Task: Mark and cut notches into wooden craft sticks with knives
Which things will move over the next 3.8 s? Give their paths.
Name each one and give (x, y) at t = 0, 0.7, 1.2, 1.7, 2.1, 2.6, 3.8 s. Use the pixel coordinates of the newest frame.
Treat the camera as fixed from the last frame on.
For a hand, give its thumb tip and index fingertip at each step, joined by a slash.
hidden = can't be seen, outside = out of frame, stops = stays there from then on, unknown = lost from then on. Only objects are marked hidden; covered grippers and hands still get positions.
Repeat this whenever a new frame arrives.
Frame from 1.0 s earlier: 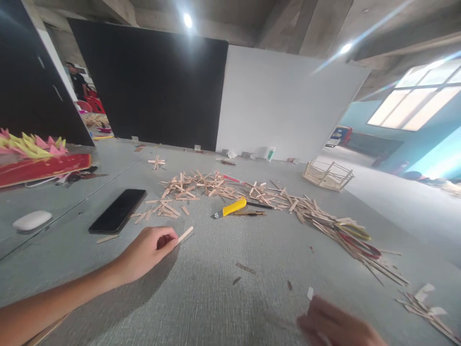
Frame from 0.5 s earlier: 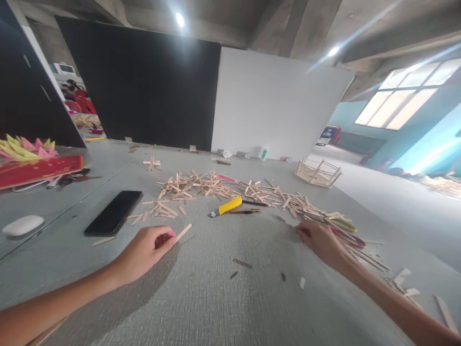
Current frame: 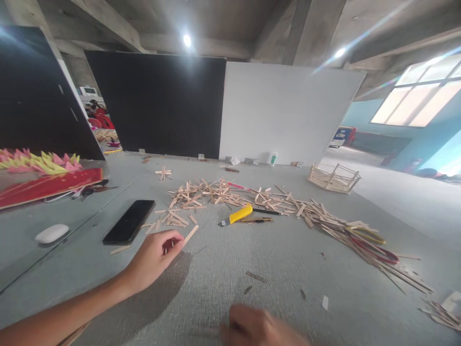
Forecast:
plain wooden craft stick: (189, 236) (188, 237) (183, 227) (177, 221) (178, 228) (181, 224) (194, 240)
black pen: (265, 211) (265, 211) (265, 211) (265, 211) (265, 211) (265, 211) (280, 202)
thin brown craft knife: (256, 220) (256, 220) (256, 220) (256, 220) (256, 220) (256, 220) (281, 204)
left hand: (186, 241)/(184, 250) (185, 240)/(184, 249) (179, 234)/(180, 240) (169, 231)/(172, 233) (166, 238)/(171, 241) (173, 233)/(175, 237) (188, 243)/(188, 253)

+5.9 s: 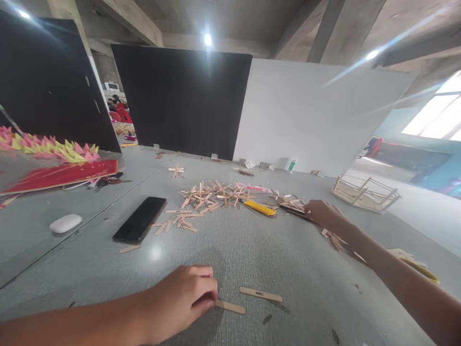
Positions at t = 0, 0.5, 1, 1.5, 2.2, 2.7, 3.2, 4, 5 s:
plain wooden craft stick: (226, 306) (226, 303) (233, 322) (237, 342) (242, 338) (242, 338) (243, 338) (242, 338) hidden
black pen: (297, 212) (313, 199) (274, 247) (273, 246) (277, 254) (278, 249) (224, 249) stops
left hand: (208, 302)/(212, 310) (209, 300)/(213, 307) (213, 319)/(222, 326) (211, 331)/(231, 337) outside outside outside outside outside/(236, 343)
right hand: (299, 206)/(299, 201) (302, 208)/(301, 212) (274, 255)/(258, 250) (270, 256)/(261, 261) (278, 257)/(272, 267) (268, 291)/(265, 265) (267, 293)/(271, 268) (259, 304)/(274, 272) (237, 337)/(264, 290)

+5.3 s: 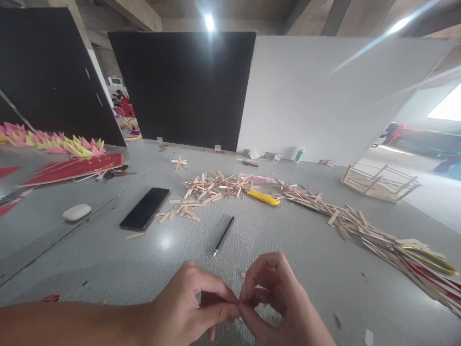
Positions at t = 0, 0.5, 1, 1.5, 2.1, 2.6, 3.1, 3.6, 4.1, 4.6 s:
plain wooden craft stick: hidden (242, 317) (242, 317) (242, 317) (242, 317) (242, 317) (242, 317) (246, 305) (240, 300) (235, 301)
black pen: (224, 235) (224, 235) (224, 235) (224, 235) (224, 236) (255, 246) (302, 259) (293, 287) (284, 294) (286, 298)
left hand: (242, 314)/(234, 330) (229, 273)/(214, 308) (226, 263)/(222, 297) (207, 229)/(198, 252) (221, 253)/(220, 244) (228, 254)/(228, 260) (216, 278)/(225, 285) (227, 340)/(233, 340) (225, 345)/(230, 334) outside
right hand: (233, 300)/(254, 283) (253, 278)/(261, 254) (251, 288)/(259, 256) (263, 293)/(244, 280) (278, 256)/(254, 241) (245, 290)/(236, 259) (251, 260)/(259, 271) (239, 278)/(257, 294) (239, 284)/(260, 305) (237, 289)/(260, 308)

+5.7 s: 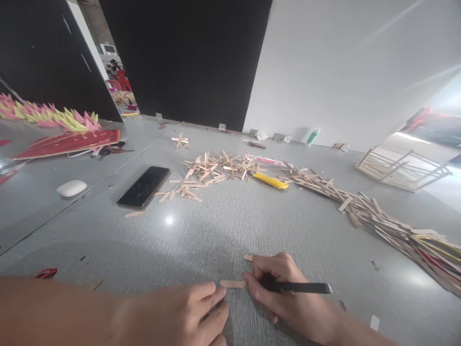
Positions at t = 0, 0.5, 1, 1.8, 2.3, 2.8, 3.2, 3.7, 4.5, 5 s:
black pen: (293, 287) (298, 268) (304, 283) (293, 285) stops
left hand: (219, 334)/(213, 330) (222, 330)/(216, 330) (226, 335)/(221, 331) (217, 330)/(219, 324) (217, 335)/(219, 326) (217, 331)/(220, 325) (219, 332)/(218, 325) (218, 334)/(217, 325) (220, 328)/(220, 320) (219, 332)/(218, 324)
right hand: (244, 275)/(267, 293) (245, 263)/(270, 283) (248, 267)/(271, 292) (242, 270)/(264, 292) stops

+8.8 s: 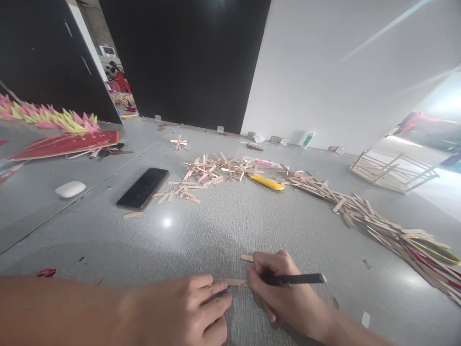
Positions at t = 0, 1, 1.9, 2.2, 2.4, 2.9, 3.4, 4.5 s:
black pen: (290, 280) (284, 277) (284, 278) (287, 266) (285, 276) (282, 277) (280, 278) (280, 274)
right hand: (243, 267)/(264, 289) (236, 266)/(259, 287) (236, 271)/(262, 288) (239, 256)/(259, 280) (237, 265)/(260, 287) (236, 267)/(259, 287) (237, 270)/(260, 289) (234, 266)/(257, 285)

